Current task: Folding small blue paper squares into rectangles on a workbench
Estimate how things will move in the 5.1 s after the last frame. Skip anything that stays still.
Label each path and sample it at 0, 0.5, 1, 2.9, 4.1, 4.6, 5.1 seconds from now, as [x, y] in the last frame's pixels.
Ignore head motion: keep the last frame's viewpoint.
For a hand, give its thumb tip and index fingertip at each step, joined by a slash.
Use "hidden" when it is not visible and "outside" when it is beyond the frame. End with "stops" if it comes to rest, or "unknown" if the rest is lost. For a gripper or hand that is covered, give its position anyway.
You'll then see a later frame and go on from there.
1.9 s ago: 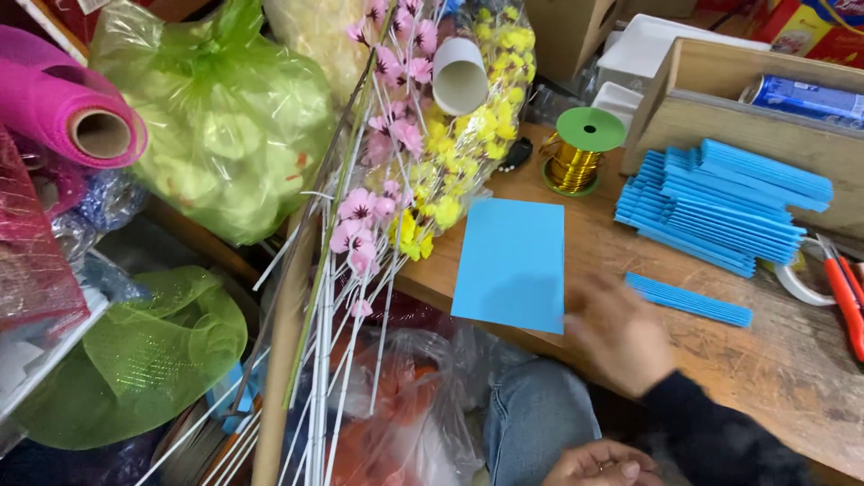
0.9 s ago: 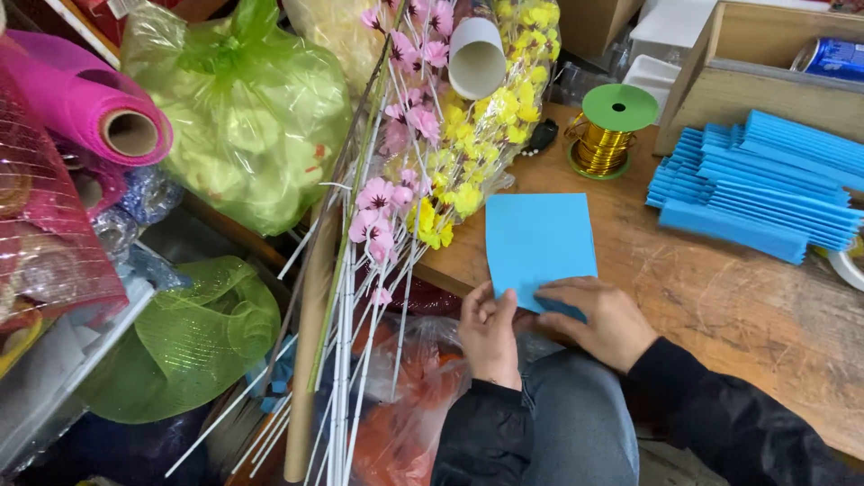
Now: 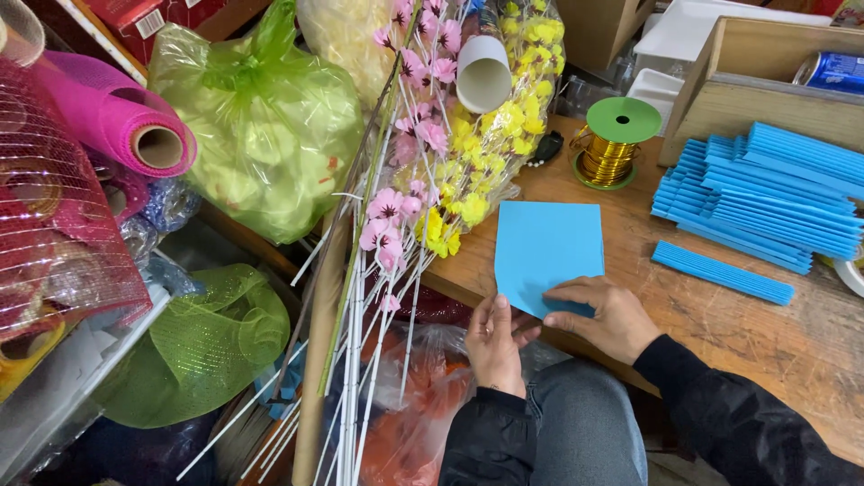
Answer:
stack of flat blue paper: [549, 257] [548, 258] [551, 259] [528, 258] [563, 289] stops
pleated blue paper strip: [722, 273] [722, 273] [722, 273] [722, 273] [720, 255] [715, 225] [737, 239]
left hand: [500, 297]/[503, 295] [496, 305]/[507, 309] [501, 296]/[523, 301] [496, 294]/[462, 279] unknown
right hand: [545, 318]/[543, 296] [546, 323]/[545, 297] [563, 325]/[554, 302] outside [759, 241]/[767, 225] [741, 243]/[748, 230] outside

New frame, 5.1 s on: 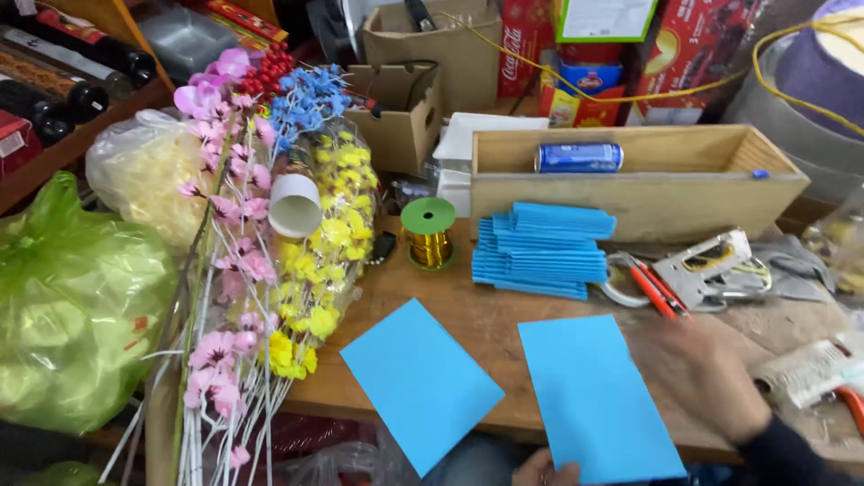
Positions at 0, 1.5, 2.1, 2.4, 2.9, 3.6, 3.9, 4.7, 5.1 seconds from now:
right hand: [643, 351]/[634, 327] [613, 415]/[616, 411] [612, 403]/[610, 406] [623, 414]/[619, 405] [616, 475]/[619, 415] [608, 469]/[611, 413] [608, 466]/[610, 410] [608, 460]/[610, 403] [639, 460]/[648, 408]

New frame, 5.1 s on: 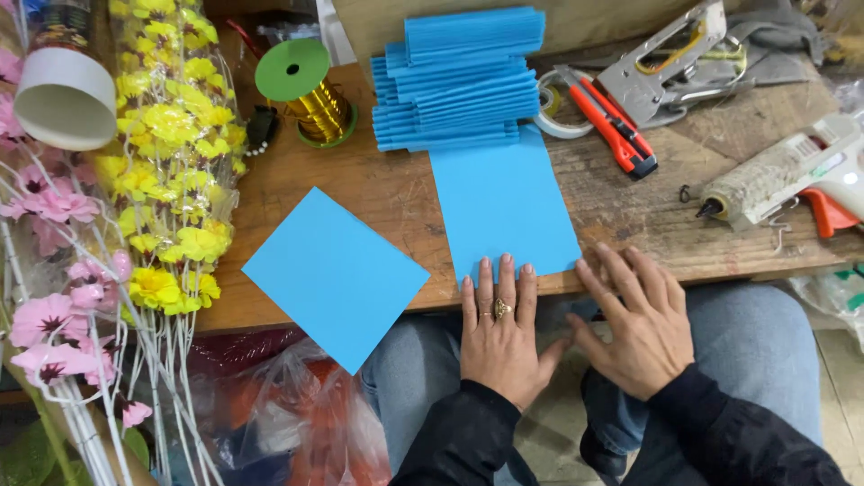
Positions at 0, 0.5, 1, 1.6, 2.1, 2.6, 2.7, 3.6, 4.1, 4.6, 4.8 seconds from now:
single blue paper sheet: [504, 205] [506, 205] [507, 213] [464, 252] [518, 249] [509, 212] stops
left hand: [569, 338]/[532, 265] [519, 340]/[474, 274] [504, 332]/[478, 317] [494, 351]/[481, 324] [541, 317]/[538, 287] [500, 287]/[506, 278] [498, 286]/[507, 274] [575, 329]/[536, 268] [565, 334]/[540, 271] [559, 338]/[540, 273] [558, 339]/[542, 271]
right hand: [571, 314]/[581, 261] [574, 314]/[583, 262] [564, 313]/[576, 255] [624, 327]/[622, 305] [569, 320]/[563, 309] [563, 271]/[560, 261] [561, 270]/[560, 259] [569, 265]/[557, 251] [554, 307]/[555, 267] [554, 310]/[558, 271] [560, 311]/[564, 269]

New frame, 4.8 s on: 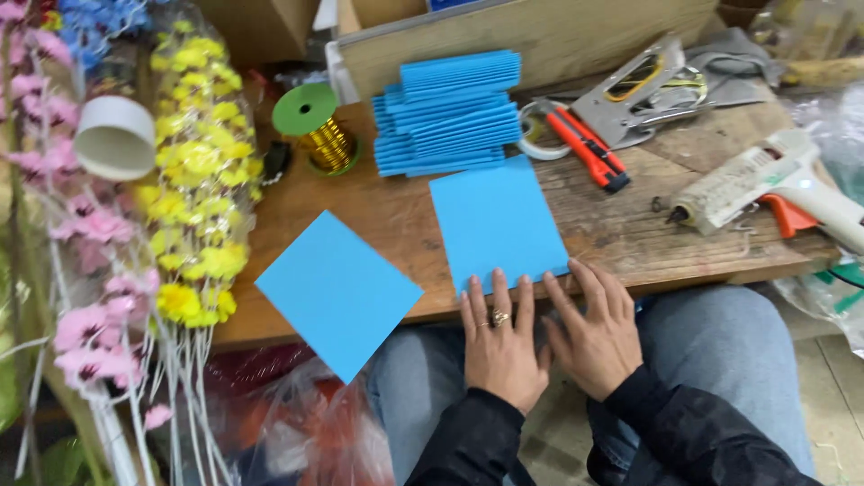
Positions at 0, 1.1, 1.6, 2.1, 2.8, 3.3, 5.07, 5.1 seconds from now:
left hand: [547, 342]/[527, 277] [542, 340]/[528, 277] [548, 347]/[527, 276] [546, 336]/[531, 275] [493, 350]/[463, 290] [510, 341]/[487, 329] [484, 303]/[494, 299] [482, 305]/[492, 301]
right hand: [546, 315]/[546, 275] [543, 316]/[536, 272] [572, 311]/[572, 265] [555, 319]/[546, 272] [577, 314]/[570, 271] [568, 322]/[577, 264] [537, 290]/[535, 281] [539, 291]/[538, 286]

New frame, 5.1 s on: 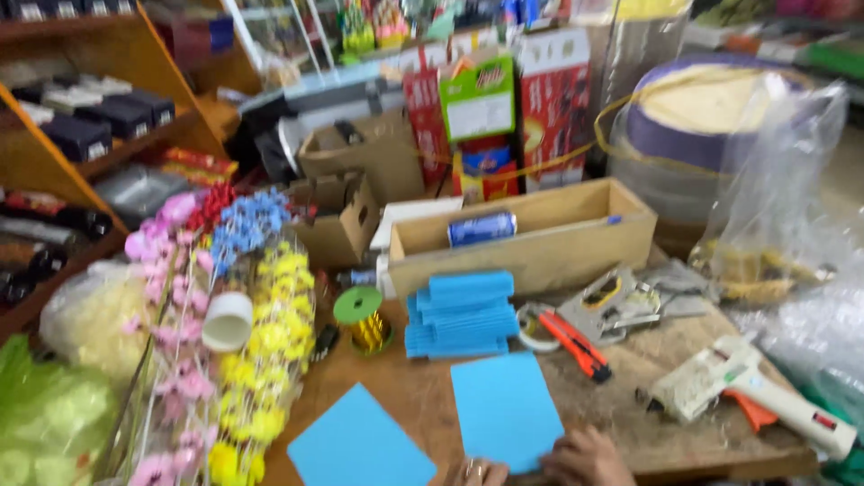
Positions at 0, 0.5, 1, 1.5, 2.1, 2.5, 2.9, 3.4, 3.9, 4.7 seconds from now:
single blue paper sheet: [506, 410] [505, 407] [503, 405] [503, 406] [501, 407] [503, 406] [503, 406] [504, 405] [505, 407] [499, 448]
left hand: [491, 473]/[500, 468] [497, 474]/[505, 468] [502, 473]/[503, 463] outside/[521, 457] outside/[520, 458] outside/[523, 459] outside/[523, 457] outside/[546, 452] outside/[467, 462] outside
right hand: [546, 466]/[545, 461] [551, 458]/[545, 450] [553, 454]/[545, 451] [551, 454]/[544, 449] [575, 482]/[563, 463] outside/[529, 452] outside/[533, 452] [568, 476]/[559, 448] [576, 471]/[566, 447] outside

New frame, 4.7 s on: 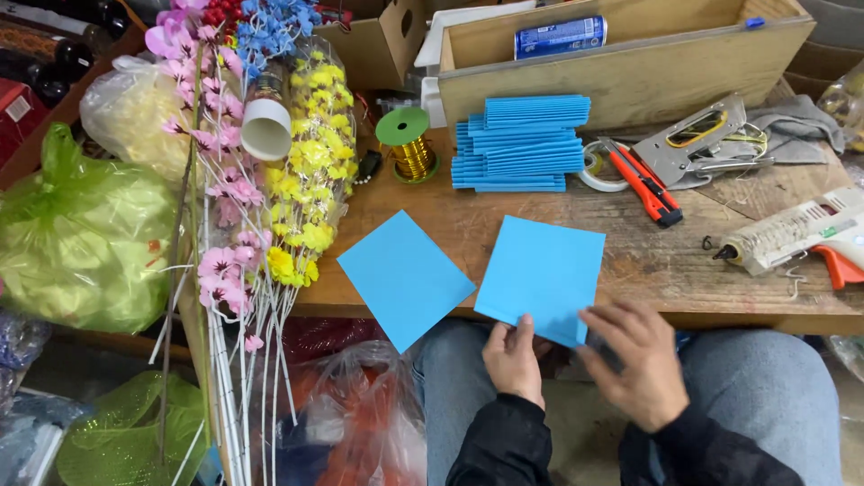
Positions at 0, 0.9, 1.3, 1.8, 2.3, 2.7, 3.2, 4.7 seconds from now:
single blue paper sheet: [541, 278] [549, 245] [546, 244] [545, 243] [545, 244] [545, 245] [545, 244] [541, 258]
left hand: [525, 317]/[530, 327] [539, 306]/[551, 290] [531, 300]/[543, 298] [539, 297]/[541, 292] [568, 326]/[550, 289] [570, 330]/[555, 288] [564, 337]/[554, 290] [548, 338]/[511, 324]
right hand: [578, 348]/[580, 314] [598, 295]/[596, 290] [591, 291]/[592, 285] [592, 283]/[591, 278] [597, 288]/[592, 281] [611, 298]/[596, 280] [571, 315]/[562, 287] [598, 321]/[597, 294]

